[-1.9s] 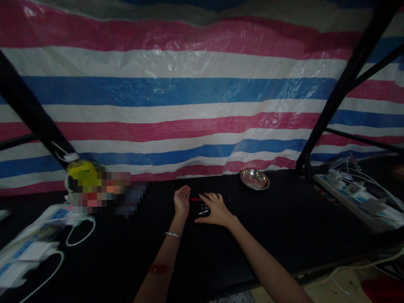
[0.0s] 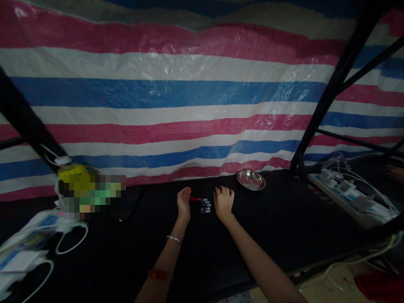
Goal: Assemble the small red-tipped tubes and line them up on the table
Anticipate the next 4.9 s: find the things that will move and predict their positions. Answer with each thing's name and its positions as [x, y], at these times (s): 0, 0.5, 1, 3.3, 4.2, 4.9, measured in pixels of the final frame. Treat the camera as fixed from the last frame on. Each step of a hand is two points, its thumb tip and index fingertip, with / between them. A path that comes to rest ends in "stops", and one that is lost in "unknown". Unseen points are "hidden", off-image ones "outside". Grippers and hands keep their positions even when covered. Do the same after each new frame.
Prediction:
left hand: [182, 191]/[188, 188] [182, 191]/[188, 188] [182, 191]/[189, 188] [181, 185]/[183, 186] [155, 196]/[154, 193] [204, 208]/[203, 204]
right hand: [215, 193]/[215, 188] [209, 193]/[211, 187] [210, 192]/[213, 189] [157, 276]/[150, 248] [219, 203]/[214, 197] [221, 202]/[219, 201]

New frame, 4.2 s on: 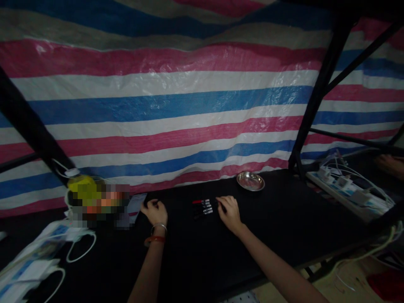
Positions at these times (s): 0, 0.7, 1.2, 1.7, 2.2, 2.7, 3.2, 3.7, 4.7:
left hand: [159, 202]/[158, 199] [206, 211]/[205, 207] [214, 213]/[215, 208] [220, 208]/[221, 205] [218, 207]/[221, 208] [216, 204]/[219, 203] [217, 205]/[219, 198] [216, 208]/[219, 203] [211, 204]/[214, 196]
right hand: [220, 205]/[215, 200] [222, 205]/[221, 203] [218, 206]/[217, 207] [232, 200]/[230, 201] [226, 209]/[226, 208] [226, 204]/[223, 197] [221, 200]/[218, 198] [219, 204]/[217, 202] [218, 205]/[214, 202]

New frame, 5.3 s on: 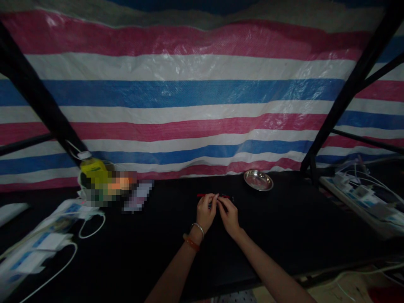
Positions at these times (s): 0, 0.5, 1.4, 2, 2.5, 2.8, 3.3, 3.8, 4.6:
left hand: [216, 198]/[217, 197] [217, 199]/[218, 195] [192, 200]/[185, 198] [202, 209]/[201, 196] [202, 203]/[206, 198] [202, 203]/[206, 198] [207, 204]/[211, 199] [218, 205]/[219, 201] [199, 197]/[202, 206]

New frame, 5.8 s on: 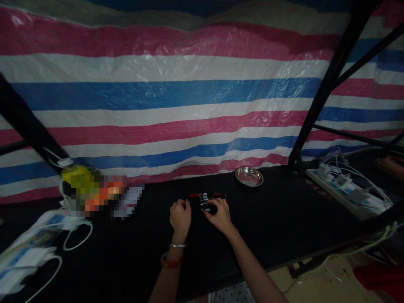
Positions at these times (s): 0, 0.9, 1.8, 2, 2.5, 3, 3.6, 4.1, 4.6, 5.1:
black pen with white label: [200, 204] [200, 203] [193, 193] [194, 193] [201, 205] [199, 211] [202, 215] stops
left hand: [186, 201]/[187, 206] [194, 202]/[192, 201] [195, 198]/[194, 196] [196, 199]/[194, 196] [195, 205]/[198, 200] [192, 207]/[197, 204] [192, 206]/[197, 201] [195, 205]/[198, 200] [197, 206]/[200, 202] [215, 213]/[221, 207]
right hand: [207, 211]/[206, 204] [210, 206]/[208, 199] [226, 200]/[227, 195] [226, 200]/[227, 195] [224, 199]/[226, 195] [226, 199]/[227, 197] [225, 201]/[226, 200] [222, 203]/[223, 202] [223, 204]/[220, 202] [229, 186]/[228, 181]

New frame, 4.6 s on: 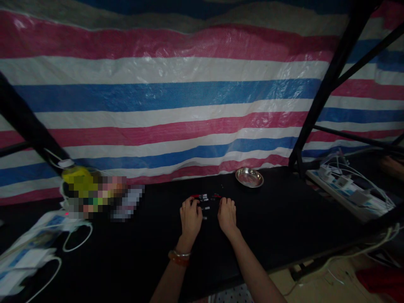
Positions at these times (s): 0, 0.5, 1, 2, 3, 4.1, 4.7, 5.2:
left hand: [197, 207]/[200, 203] [215, 214]/[221, 209] [220, 217]/[230, 211] [220, 216]/[225, 212] [209, 206]/[213, 203] [214, 207]/[214, 197] [211, 205]/[204, 196] [207, 210]/[198, 197]
right hand: [223, 205]/[220, 203] [229, 187]/[228, 182] [229, 192]/[222, 189] [227, 190]/[223, 190] [213, 200]/[214, 199] [214, 198]/[214, 197] [212, 200]/[210, 197] [215, 193]/[214, 191]

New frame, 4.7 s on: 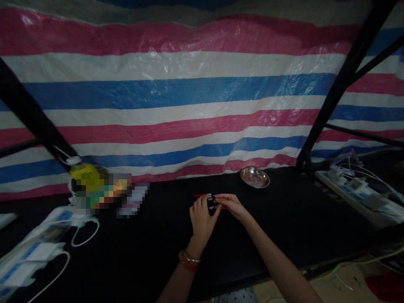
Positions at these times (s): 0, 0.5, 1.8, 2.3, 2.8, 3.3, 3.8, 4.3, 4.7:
left hand: [216, 205]/[209, 195] [212, 209]/[202, 196] [205, 202]/[208, 196] [206, 203]/[209, 197] [205, 203]/[208, 197] [209, 203]/[211, 196] [207, 199]/[209, 195] [193, 198]/[195, 197] [191, 201]/[193, 199]

